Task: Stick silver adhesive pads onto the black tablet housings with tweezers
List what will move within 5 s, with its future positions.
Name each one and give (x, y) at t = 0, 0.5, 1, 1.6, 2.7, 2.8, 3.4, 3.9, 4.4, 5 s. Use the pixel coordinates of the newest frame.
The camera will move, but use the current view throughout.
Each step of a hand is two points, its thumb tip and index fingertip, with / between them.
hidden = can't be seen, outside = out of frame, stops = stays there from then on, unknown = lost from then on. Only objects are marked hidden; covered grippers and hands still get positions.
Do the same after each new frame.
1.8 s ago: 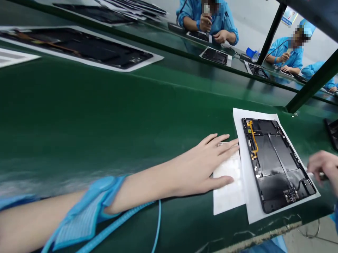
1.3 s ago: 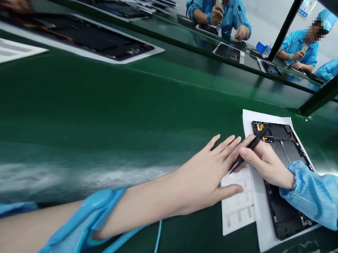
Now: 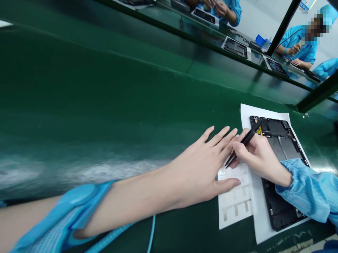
black tweezers: (244, 143) (244, 144) (243, 144) (328, 176) (323, 242) (324, 241) (323, 240) (323, 240) (324, 243) (316, 222)
small silver adhesive pad: hidden hidden hidden (283, 181) (271, 211) (272, 211) (272, 212) (272, 211) (270, 209) (272, 206)
left hand: (239, 180)/(240, 140) (239, 180)/(240, 140) (238, 182)/(240, 144) (237, 168)/(245, 141) (255, 216)/(264, 225) (257, 215)/(265, 224) (260, 214)/(266, 225) (258, 215)/(267, 225) (254, 213)/(267, 222) (262, 214)/(268, 220)
right hand: (229, 147)/(236, 150) (229, 145)/(234, 149) (228, 146)/(233, 150) (297, 179)/(307, 182) (290, 211)/(299, 236) (290, 211)/(299, 236) (292, 213)/(302, 238) (290, 210)/(300, 238) (287, 212)/(299, 236) (283, 206)/(292, 223)

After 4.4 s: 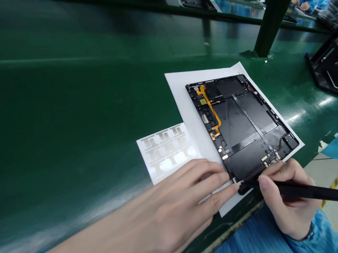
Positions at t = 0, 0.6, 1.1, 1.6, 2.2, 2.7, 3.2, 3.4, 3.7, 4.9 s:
black tweezers: (292, 190) (282, 176) (287, 175) (281, 173) (291, 194) (287, 184) (280, 169) (278, 171) (277, 169) (288, 154)
left hand: (216, 198)/(239, 193) (217, 201)/(239, 191) (216, 194)/(238, 189) (204, 189)/(236, 184) (211, 190)/(236, 183) (210, 192)/(237, 187) (210, 202)/(233, 195) (211, 201)/(238, 193) (215, 202)/(239, 192) (223, 201)/(240, 187)
right hand: (254, 177)/(268, 195) (247, 176)/(258, 187) (257, 168)/(266, 185) (252, 167)/(263, 190) (249, 183)/(261, 198) (247, 188)/(260, 192) (252, 178)/(261, 182) (247, 179)/(257, 181) (246, 180)/(254, 179) (259, 162)/(267, 167)

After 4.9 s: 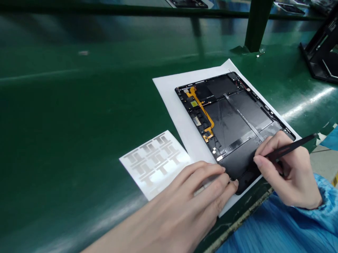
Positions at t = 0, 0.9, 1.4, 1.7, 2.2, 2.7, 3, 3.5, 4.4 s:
black tablet housing on white sheet: (233, 125) (233, 125) (234, 132) (243, 131) outside outside hidden hidden hidden
black tweezers: (283, 151) (293, 147) (287, 147) (289, 145) (283, 146) (277, 146) (215, 84) hidden hidden
left hand: (219, 204)/(238, 187) (212, 168)/(231, 166) (186, 78)/(178, 82) (193, 73)/(192, 77) outside (105, 32)/outside (128, 46)/(109, 3) (166, 73)/(185, 65) (175, 83)/(175, 74)
right hand: (254, 161)/(261, 166) (269, 147)/(271, 157) (273, 144)/(268, 155) (280, 143)/(269, 154) unknown

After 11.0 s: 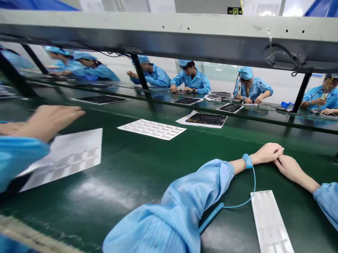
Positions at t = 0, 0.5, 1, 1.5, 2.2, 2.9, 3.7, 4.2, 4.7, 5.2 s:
black tweezers: hidden hidden hidden hidden hidden hidden (279, 147) (298, 140) hidden hidden
left hand: (287, 153)/(285, 152) (285, 158)/(283, 154) (284, 159)/(283, 157) (284, 159)/(283, 157) (285, 159)/(284, 158) (285, 159)/(283, 158) (284, 151)/(282, 148) (273, 213)/(280, 198) (272, 202)/(277, 198) (272, 201)/(277, 197)
right hand: (272, 161)/(276, 163) (272, 162)/(275, 163) (276, 163)/(278, 168) (277, 164)/(280, 169) (277, 164)/(280, 169) (277, 163)/(280, 168) (277, 155)/(279, 151) (296, 145)/(299, 142) (312, 144)/(316, 141) (314, 144)/(319, 141)

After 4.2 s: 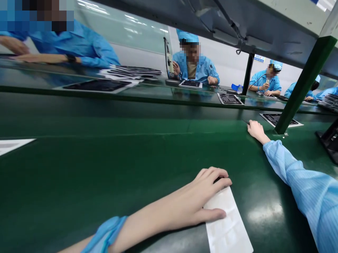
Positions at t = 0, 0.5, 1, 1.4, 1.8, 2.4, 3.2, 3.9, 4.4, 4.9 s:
black tablet housing on white sheet: (280, 120) (280, 120) (280, 120) (280, 120) (267, 118) (264, 119) (243, 119) (269, 183) (266, 188) (266, 188)
black tweezers: (248, 123) hidden hidden hidden hidden hidden hidden (329, 232) (274, 177) (233, 173)
left hand: (225, 211)/(232, 189) (223, 200)/(229, 191) (223, 199)/(229, 190) (222, 199)/(229, 190) (223, 199)/(229, 190) (223, 200)/(229, 190) (223, 197)/(230, 189) (220, 209)/(229, 189) (231, 236)/(232, 183) (225, 214)/(230, 185)
right hand: (246, 128)/(249, 124) (259, 124)/(262, 121) (260, 124)/(263, 121) (260, 124)/(263, 121) (259, 125)/(262, 121) (253, 124)/(256, 121) (245, 124)/(248, 125) (335, 227)/(309, 224) (260, 168)/(261, 195) (217, 176)/(229, 178)

